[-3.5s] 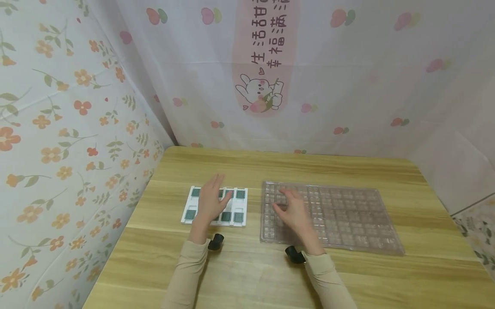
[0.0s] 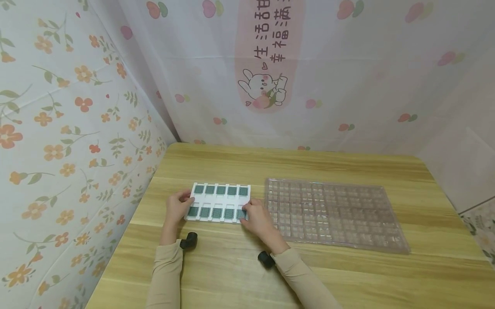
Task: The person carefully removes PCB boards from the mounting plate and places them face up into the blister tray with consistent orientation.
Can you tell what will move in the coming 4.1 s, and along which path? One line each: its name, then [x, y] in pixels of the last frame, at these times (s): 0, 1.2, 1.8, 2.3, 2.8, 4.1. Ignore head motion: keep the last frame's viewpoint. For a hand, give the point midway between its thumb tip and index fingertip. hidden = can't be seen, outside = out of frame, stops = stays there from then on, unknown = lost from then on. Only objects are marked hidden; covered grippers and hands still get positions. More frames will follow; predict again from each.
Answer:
small green square PCB: [241, 215] [241, 214] [242, 214] [244, 212] [247, 208] [263, 201]
right hand: [244, 216] [244, 216] [245, 216] [246, 214] [251, 210] [266, 203]

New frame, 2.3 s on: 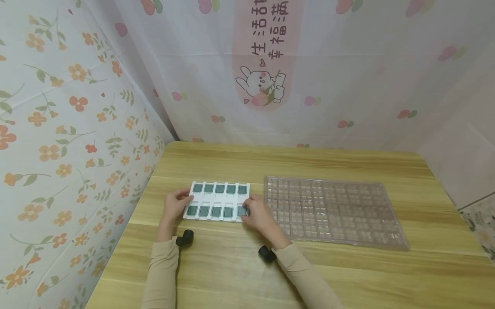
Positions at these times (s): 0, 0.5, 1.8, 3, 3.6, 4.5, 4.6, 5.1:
small green square PCB: [243, 211] [246, 207] [262, 200] [271, 192] [273, 187] [276, 182] stops
right hand: [245, 213] [250, 209] [265, 201] [274, 195] [277, 191] [279, 183] stops

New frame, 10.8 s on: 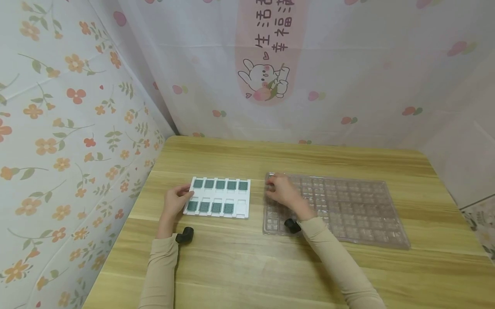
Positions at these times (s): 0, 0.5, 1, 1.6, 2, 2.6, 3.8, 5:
right hand: [268, 190] [263, 191] [258, 194] [253, 197] [249, 198] [245, 201] [235, 207] [232, 209]

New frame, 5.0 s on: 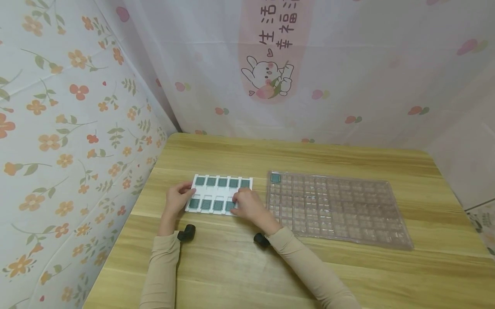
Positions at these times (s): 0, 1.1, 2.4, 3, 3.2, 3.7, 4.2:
small green square PCB: [230, 206] [231, 205] [244, 196] [256, 190] [260, 189] [269, 186] [277, 182]
right hand: [234, 207] [235, 207] [249, 198] [260, 193] [264, 192] [274, 189] [282, 185]

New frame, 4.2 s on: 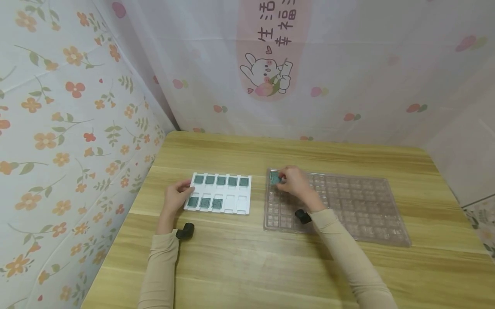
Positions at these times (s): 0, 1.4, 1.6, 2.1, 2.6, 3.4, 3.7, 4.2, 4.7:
small green square PCB: [276, 180] [285, 174] [285, 174] [284, 175] [284, 176] [284, 177] [285, 176] [285, 176] hidden
right hand: [281, 183] [291, 175] [291, 176] [290, 177] [290, 177] [289, 178] [289, 179] [287, 180] [283, 182]

